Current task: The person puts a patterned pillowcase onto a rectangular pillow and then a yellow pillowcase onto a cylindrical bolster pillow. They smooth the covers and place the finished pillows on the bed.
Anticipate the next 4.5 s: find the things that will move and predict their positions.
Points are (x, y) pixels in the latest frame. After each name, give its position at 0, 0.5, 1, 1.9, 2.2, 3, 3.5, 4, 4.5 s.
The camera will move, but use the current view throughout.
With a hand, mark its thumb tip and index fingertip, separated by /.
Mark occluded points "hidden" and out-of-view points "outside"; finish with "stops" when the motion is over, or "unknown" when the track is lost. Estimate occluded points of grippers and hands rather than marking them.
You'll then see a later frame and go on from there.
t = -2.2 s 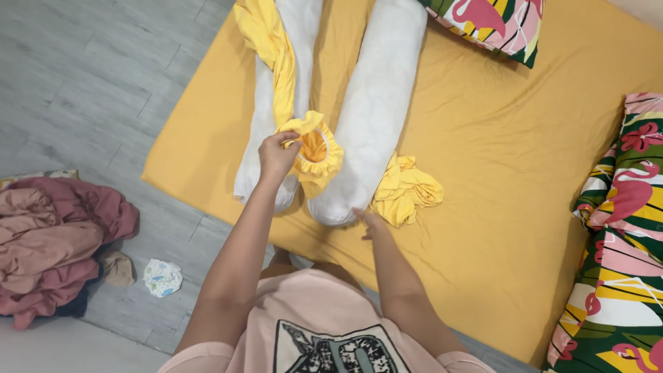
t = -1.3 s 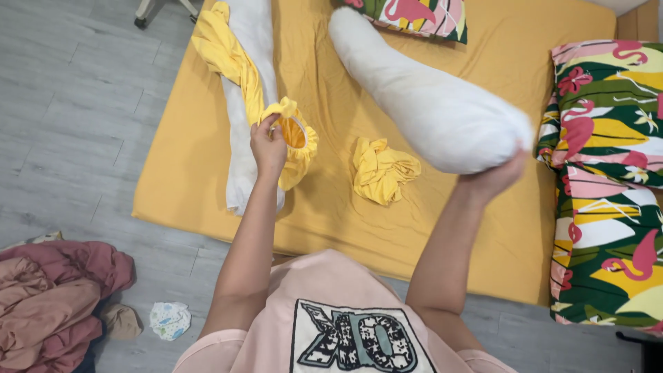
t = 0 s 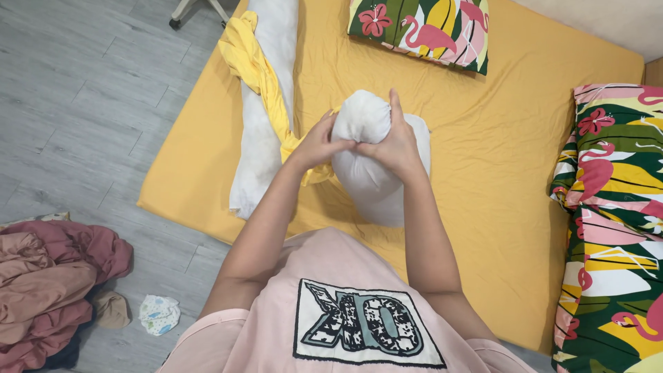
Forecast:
white bolster pillow: (375, 181) (372, 191) (366, 181) (374, 182) (378, 175) (398, 173) (406, 181) (378, 179) (374, 183)
yellow bolster pillowcase: (278, 116) (281, 105) (287, 105) (331, 109) (348, 97) (372, 100) (384, 108) (364, 101) (358, 109)
left hand: (347, 140)/(350, 114) (334, 123)/(347, 105) (324, 120)/(340, 108) (356, 144)/(385, 129) (349, 118)/(340, 116) (359, 119)/(354, 113) (383, 170)/(378, 167) (375, 133)/(375, 118) (357, 125)/(354, 96)
right hand: (356, 152)/(393, 95) (372, 167)/(364, 139) (352, 139)/(354, 113) (386, 103)/(391, 100) (405, 111)/(406, 109) (442, 118)/(442, 109) (462, 106)/(456, 100) (400, 105)/(401, 94) (368, 116)/(375, 98)

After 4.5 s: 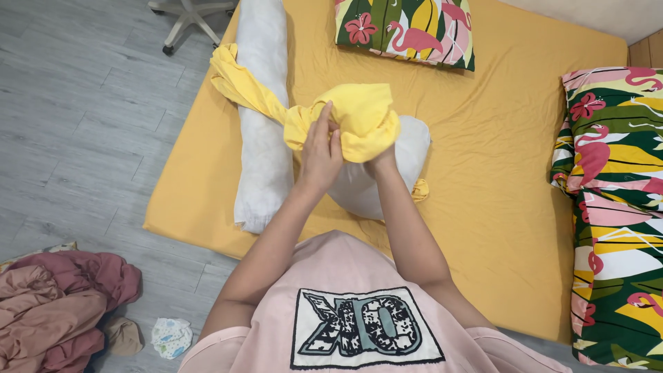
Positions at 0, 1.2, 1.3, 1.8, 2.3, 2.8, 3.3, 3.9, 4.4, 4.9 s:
white bolster pillow: (360, 189) (356, 193) (357, 191) (364, 185) (366, 168) (379, 175) (381, 176) (384, 184) (337, 188) (356, 201)
yellow bolster pillowcase: (337, 116) (315, 125) (318, 120) (331, 103) (343, 91) (360, 100) (372, 101) (371, 113) (295, 114) (258, 150)
left hand: (336, 133)/(329, 104) (314, 138)/(294, 100) (309, 129)/(276, 100) (348, 138)/(345, 134) (323, 132)/(323, 110) (345, 150)/(348, 132) (346, 118)/(334, 111) (347, 157)/(340, 150) (290, 142)/(284, 130) (275, 182)/(276, 185)
right hand: (348, 122)/(354, 103) (335, 164)/(344, 127) (341, 155)/(350, 126) (359, 128)/(372, 123) (398, 103)/(401, 91) (448, 101)/(435, 85) (463, 115)/(443, 88) (451, 118)/(441, 106) (319, 138)/(325, 126) (286, 166)/(288, 141)

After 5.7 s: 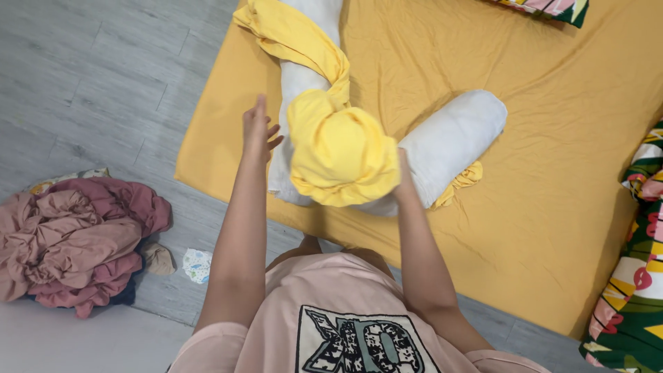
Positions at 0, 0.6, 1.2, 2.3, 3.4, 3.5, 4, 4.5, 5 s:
white bolster pillow: (420, 166) (420, 196) (479, 138) (411, 152) (411, 180) (413, 180) (416, 183) (419, 181) (435, 186)
yellow bolster pillowcase: (334, 130) (482, 117) (398, 110) (312, 127) (306, 118) (306, 120) (306, 123) (307, 105) (329, 112)
left hand: (261, 97)/(259, 109) (455, 72)/(466, 51) (287, 71)/(288, 70) (301, 127)/(295, 97) (305, 138)/(298, 114) (299, 134)/(288, 111) (304, 144)/(291, 132) (322, 144)/(322, 138) (380, 156)/(378, 153)
right hand: (373, 159)/(375, 155) (513, 184)/(553, 172) (421, 156)/(439, 161) (380, 204)/(381, 155) (333, 145)/(338, 150) (332, 149)/(336, 152) (343, 178)/(346, 126) (336, 161)/(351, 134) (370, 136)/(379, 110)

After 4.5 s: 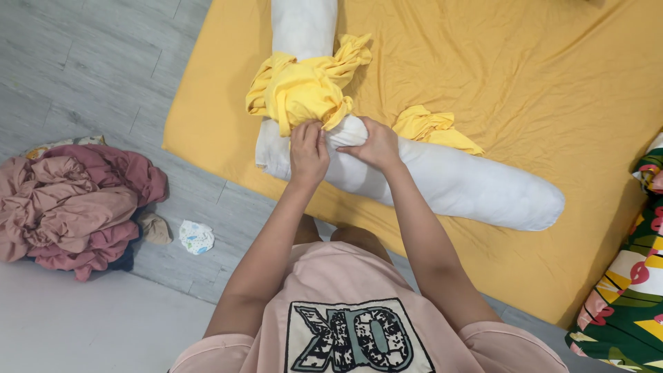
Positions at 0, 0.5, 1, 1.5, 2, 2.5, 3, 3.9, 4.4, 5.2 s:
white bolster pillow: (425, 176) (441, 188) (424, 189) (434, 166) (433, 166) (442, 174) (431, 187) (424, 196) (443, 210) (455, 240)
yellow bolster pillowcase: (306, 88) (324, 103) (410, 65) (460, 91) (455, 77) (454, 82) (443, 97) (383, 109) (444, 131) (436, 155)
left hand: (321, 132)/(322, 125) (381, 155)/(378, 151) (377, 139)/(379, 125) (434, 168)/(421, 169) (385, 123)/(393, 101) (398, 149)/(402, 135) (423, 105)/(425, 91) (441, 145)/(446, 140) (416, 119)/(408, 123) (431, 29)/(440, 37)
right hand: (337, 149)/(355, 120) (373, 128)/(384, 100) (458, 105)/(460, 85) (514, 61)/(493, 55) (494, 78)/(480, 53) (526, 84)/(514, 61) (459, 116)/(478, 104) (416, 132)/(465, 92) (472, 137)/(495, 115) (541, 169)/(501, 145)

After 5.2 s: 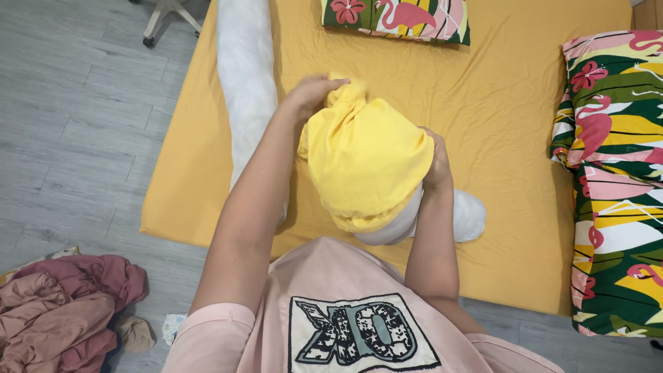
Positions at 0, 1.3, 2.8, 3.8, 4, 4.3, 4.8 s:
white bolster pillow: (399, 220) (388, 195) (382, 191) (397, 191) (389, 188) (380, 193) (371, 194)
yellow bolster pillowcase: (365, 155) (363, 115) (363, 102) (381, 105) (371, 102) (339, 114) (311, 155)
left hand: (334, 69)/(345, 77) (350, 129)/(352, 123) (358, 112)/(367, 99) (365, 163)/(366, 159) (348, 129)/(345, 117) (362, 144)/(369, 134) (308, 156)/(285, 123)
right hand: (434, 140)/(406, 135) (402, 119)/(403, 109) (392, 115)/(404, 109) (446, 101)/(438, 98) (410, 106)/(417, 101) (373, 121)/(386, 111) (332, 177)/(345, 134)

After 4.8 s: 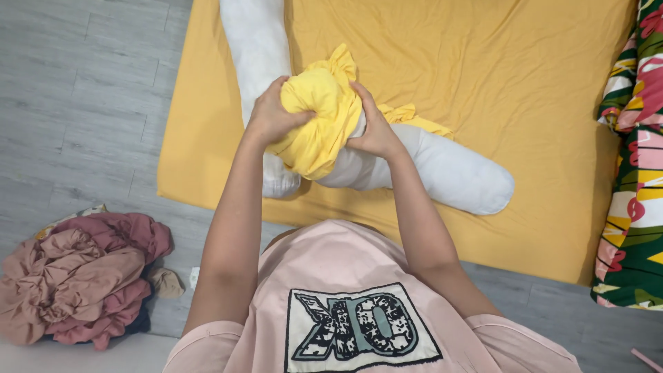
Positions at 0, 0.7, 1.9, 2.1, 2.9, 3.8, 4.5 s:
white bolster pillow: (383, 157) (383, 145) (386, 105) (391, 109) (396, 116) (401, 103) (405, 115)
yellow bolster pillowcase: (316, 114) (304, 115) (285, 114) (283, 116) (290, 120) (332, 133) (292, 106)
left hand: (313, 116)/(284, 76) (283, 117)/(271, 98) (290, 150)/(275, 124) (292, 136)/(284, 127) (288, 156)/(286, 136) (306, 95)/(301, 97) (290, 149)/(289, 111)
right hand: (340, 139)/(354, 88) (412, 156)/(404, 153) (331, 127)/(316, 109) (329, 130)/(317, 121) (324, 144)/(333, 135) (376, 128)/(386, 129) (357, 132)/(359, 125)

